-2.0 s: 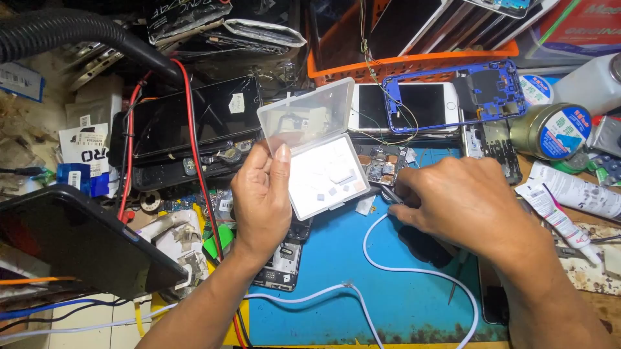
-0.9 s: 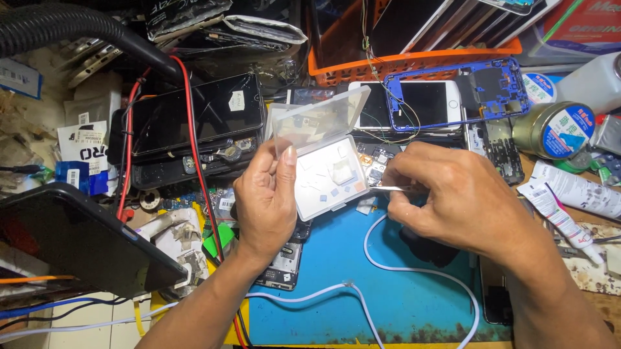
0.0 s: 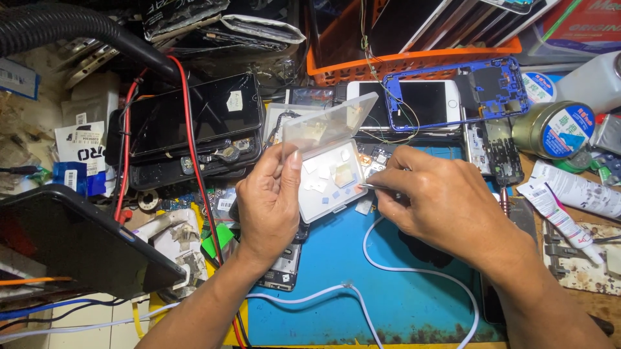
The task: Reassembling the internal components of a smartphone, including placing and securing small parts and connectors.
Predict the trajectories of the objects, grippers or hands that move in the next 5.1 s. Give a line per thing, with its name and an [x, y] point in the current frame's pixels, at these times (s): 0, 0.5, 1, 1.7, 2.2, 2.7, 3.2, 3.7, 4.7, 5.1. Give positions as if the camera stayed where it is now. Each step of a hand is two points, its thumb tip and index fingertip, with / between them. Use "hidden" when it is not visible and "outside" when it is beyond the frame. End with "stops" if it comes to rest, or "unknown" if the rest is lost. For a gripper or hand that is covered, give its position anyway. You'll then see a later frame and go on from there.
clear plastic hinged box: [327, 162] [323, 158] [323, 158] [325, 157] [339, 162] [334, 164] [319, 101] [302, 102] stops
metal tweezers: [380, 189] [383, 186] [385, 186] [385, 171] [408, 146] [405, 177] [371, 117] [348, 120] [398, 170] [404, 168]
phone motherboard with copper shielding: [376, 160] [376, 160] [376, 160] [376, 160] [376, 160] [376, 160] [376, 160] [372, 163] [367, 167] [367, 169]
small pink thermal pad: [358, 188] [358, 186] [358, 186] [357, 168] [384, 137] [385, 173] [356, 113] hidden hidden hidden
left hand: [297, 159]/[307, 148] [291, 156]/[300, 164] [292, 155]/[301, 157] [290, 156]/[294, 136] [299, 162]/[312, 146] [296, 158]/[315, 147] [282, 159]/[286, 149] [315, 167]/[322, 171] [328, 175]/[333, 172] [327, 173]/[329, 155]
right hand: [379, 193]/[376, 185] [378, 190]/[378, 181] [377, 187]/[381, 182] [379, 171]/[381, 166] [400, 142]/[398, 138] [378, 165]/[372, 150] [358, 108]/[359, 101] [346, 129]/[339, 103] [378, 202]/[385, 148] [386, 192]/[388, 154]

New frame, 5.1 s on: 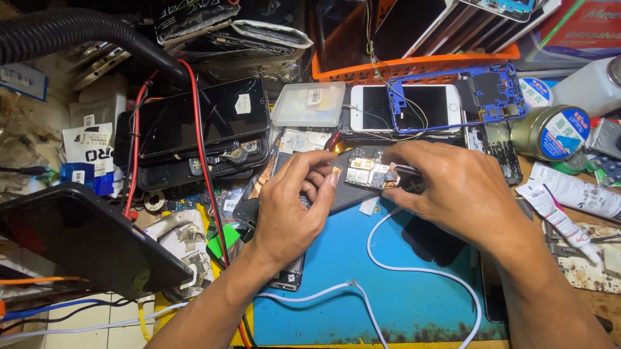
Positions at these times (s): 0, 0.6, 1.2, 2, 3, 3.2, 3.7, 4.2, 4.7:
metal tweezers: [408, 171] [409, 185] [380, 174] [366, 175] [363, 175] [363, 176] [362, 181] [365, 176] [362, 176]
phone motherboard with copper shielding: [372, 172] [342, 171] [330, 162] [333, 168] [330, 167] [330, 167] [325, 167] stops
small pink thermal pad: hidden [390, 182] [370, 176] [343, 168] [341, 166] [342, 166] [339, 170] [342, 168] hidden
left hand: [333, 175]/[335, 157] [335, 173]/[337, 150] [328, 172]/[321, 130] [333, 174]/[322, 153] [332, 174]/[323, 153] [331, 174]/[320, 151] [324, 169]/[322, 142] [325, 172]/[320, 143] [331, 179]/[325, 139]
right hand: [390, 194]/[391, 157] [365, 212]/[377, 149] [382, 178]/[384, 169] [370, 178]/[372, 173] [367, 180]/[372, 177] [366, 183]/[369, 177] [364, 187]/[366, 182] [367, 181]/[369, 173] [366, 182]/[368, 175]

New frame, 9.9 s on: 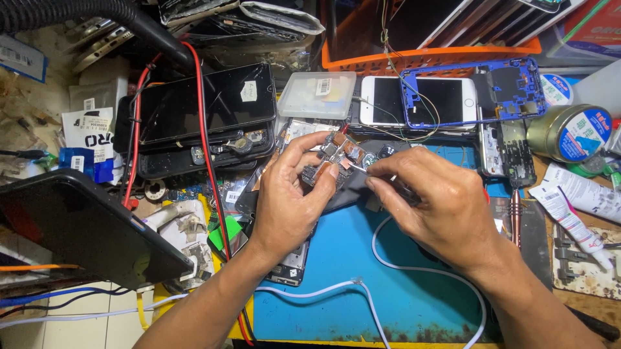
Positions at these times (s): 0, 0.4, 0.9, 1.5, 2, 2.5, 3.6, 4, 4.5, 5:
metal tweezers: [367, 172] [366, 171] [366, 170] [365, 170] [364, 172] [366, 171] [379, 228] stops
left hand: [334, 167]/[331, 136] [335, 168]/[331, 135] [335, 167]/[331, 136] [336, 168]/[332, 139] [335, 169]/[328, 144] [330, 163]/[325, 133] [337, 166]/[342, 138] stops
right hand: [373, 180]/[374, 173] [373, 180]/[375, 174] [372, 180]/[373, 173] [371, 180]/[374, 174] [369, 181]/[371, 174] [373, 178]/[375, 174] [365, 177]/[353, 170] stops

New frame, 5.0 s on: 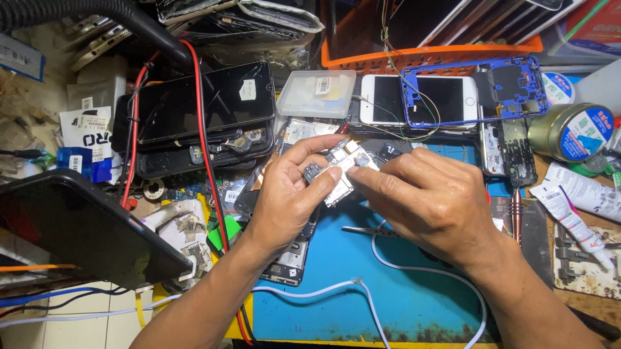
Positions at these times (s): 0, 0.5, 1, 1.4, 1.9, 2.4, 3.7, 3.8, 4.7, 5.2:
phone motherboard with copper shielding: [339, 171] [336, 169] [336, 169] [339, 168] [337, 168] [345, 172] [350, 170] [348, 166] [352, 158] [366, 164]
left hand: [338, 170]/[345, 139] [337, 170]/[340, 137] [339, 169]/[340, 137] [340, 169]/[344, 137] [343, 170]/[343, 136] [348, 180]/[356, 147] [352, 185]/[358, 174] [349, 182]/[353, 170] [335, 173]/[350, 164] [352, 183]/[349, 169]
right hand: [364, 185]/[353, 173] [369, 185]/[357, 173] [364, 187]/[352, 175] [382, 168]/[375, 146] [380, 185]/[354, 169] [368, 183]/[368, 155] [363, 189]/[363, 165] [370, 181]/[370, 138] [373, 178]/[364, 164] [362, 186]/[365, 169]

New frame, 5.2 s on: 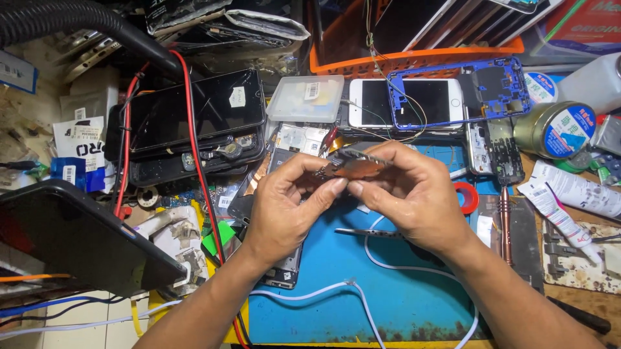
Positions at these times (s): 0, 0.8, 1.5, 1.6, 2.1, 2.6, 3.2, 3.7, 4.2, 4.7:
phone motherboard with copper shielding: [354, 166] [355, 188] [355, 188] [358, 185] [359, 181] [359, 147] [373, 129] [361, 209] [360, 217] [360, 217]
opened phone chassis with battery: [287, 174] [287, 174] [287, 174] [287, 174] [287, 174] [287, 174] [293, 178] [294, 179] [303, 180] [304, 180]
left hand: [341, 186]/[338, 172] [330, 192]/[341, 174] [328, 194]/[340, 176] [334, 186]/[339, 175] [336, 187]/[341, 168] [319, 164]/[313, 130] [331, 199]/[295, 134] [318, 196]/[294, 129] [325, 203]/[313, 132] [329, 201]/[311, 126]
right hand: [351, 187]/[353, 171] [363, 180]/[361, 177] [370, 183]/[355, 173] [353, 183]/[354, 171] [354, 177]/[359, 175] [379, 151]/[380, 137] [395, 140]/[400, 118] [372, 197]/[353, 185] [358, 161]/[358, 145] [353, 161]/[356, 158]

